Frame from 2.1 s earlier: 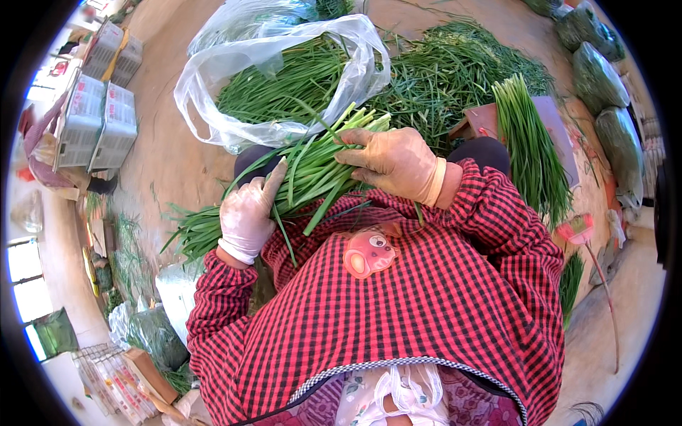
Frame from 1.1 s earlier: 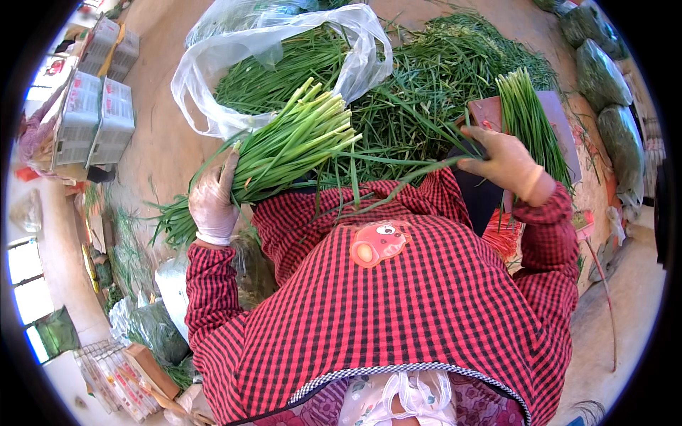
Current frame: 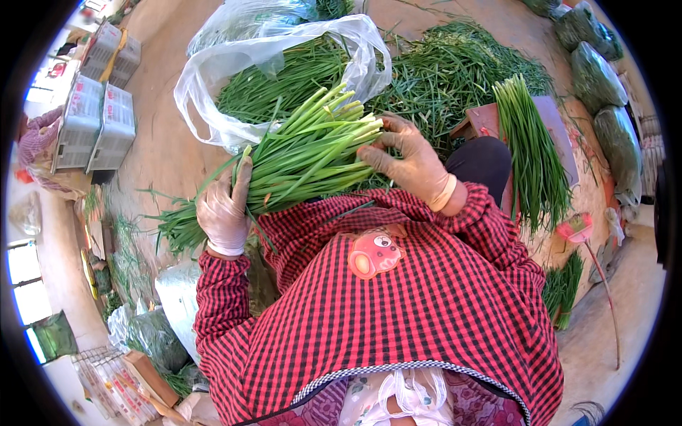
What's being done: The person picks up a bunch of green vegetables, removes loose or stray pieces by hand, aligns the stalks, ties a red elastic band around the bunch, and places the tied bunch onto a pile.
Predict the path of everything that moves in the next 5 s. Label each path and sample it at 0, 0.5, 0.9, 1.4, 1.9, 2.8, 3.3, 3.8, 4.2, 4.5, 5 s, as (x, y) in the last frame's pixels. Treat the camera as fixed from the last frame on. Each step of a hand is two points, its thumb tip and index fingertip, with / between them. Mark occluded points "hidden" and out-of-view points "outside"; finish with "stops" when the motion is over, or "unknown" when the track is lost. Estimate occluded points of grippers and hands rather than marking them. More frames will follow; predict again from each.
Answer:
bunch of green garlic chives: (288, 165) (296, 161) (288, 161) (296, 173) (292, 180) (298, 189) (284, 156) (309, 161) (315, 173) (302, 163) (295, 144)
left hand: (241, 189)/(248, 157) (260, 186)/(248, 154) (248, 193)/(227, 166) (245, 192)/(240, 166) (237, 194)/(249, 167) (244, 196)/(257, 168) (281, 216)/(281, 195) (307, 221)/(308, 198) (318, 215)/(322, 195) (305, 197)/(314, 184) (303, 191)/(310, 178)
right hand: (363, 158)/(368, 148) (382, 150)/(376, 155) (376, 153)/(364, 135) (377, 180)/(360, 160) (480, 107)/(478, 100) (358, 152)/(353, 139) (428, 125)/(425, 95) (346, 145)/(333, 124) (339, 157)/(331, 153) (372, 159)/(367, 140) (357, 197)/(358, 190)

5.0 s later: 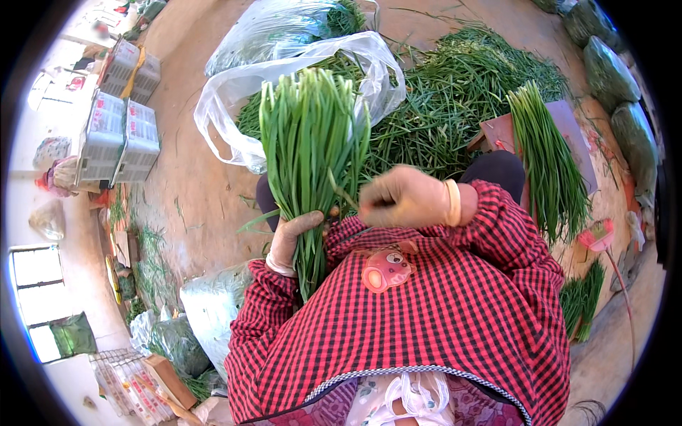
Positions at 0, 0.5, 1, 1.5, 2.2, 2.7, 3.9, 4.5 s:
bunch of green garlic chives: (309, 168) (302, 161) (416, 104) (427, 121) (385, 167) (387, 179) stops
left hand: (318, 214)/(325, 200) (315, 212)/(322, 192) (419, 172)/(390, 100) (324, 96)/(355, 65) (343, 111)/(372, 69) (349, 120)/(375, 71) (351, 120)/(373, 103) (355, 130)/(372, 109)
right hand: (367, 219)/(369, 213) (370, 146)/(359, 122) (407, 104)/(396, 90) (450, 149)/(408, 141) (377, 149)/(372, 139) (376, 91)/(369, 80) (352, 78)/(341, 70) (347, 85)/(337, 75)

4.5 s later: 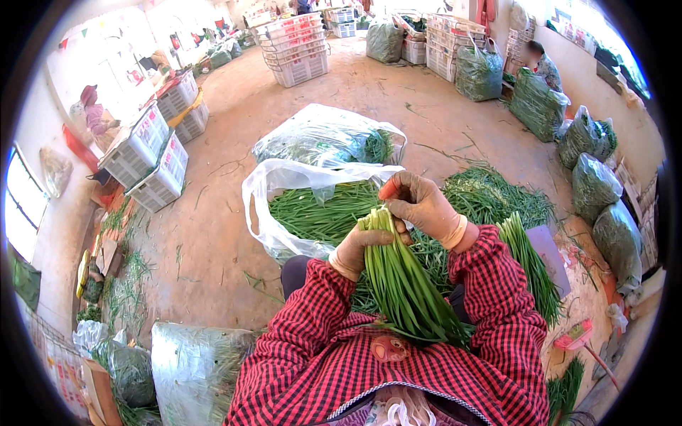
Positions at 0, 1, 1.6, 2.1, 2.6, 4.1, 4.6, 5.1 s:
bunch of green garlic chives: (401, 277) (402, 288) (351, 241) (372, 224) (392, 251) (394, 259) (382, 264) (397, 281)
left hand: (389, 237)/(401, 226) (392, 244)/(399, 224) (291, 172)/(293, 162) (348, 176)/(345, 164) (378, 186)/(383, 177) (386, 224)/(376, 217) (387, 223)/(383, 199) (398, 244)/(406, 224)
right hand: (391, 206)/(386, 198) (380, 265)/(369, 237) (430, 273)/(425, 256) (344, 256)/(372, 173) (376, 254)/(383, 219) (382, 261)/(381, 225) (365, 276)/(388, 240) (379, 263)/(372, 233)

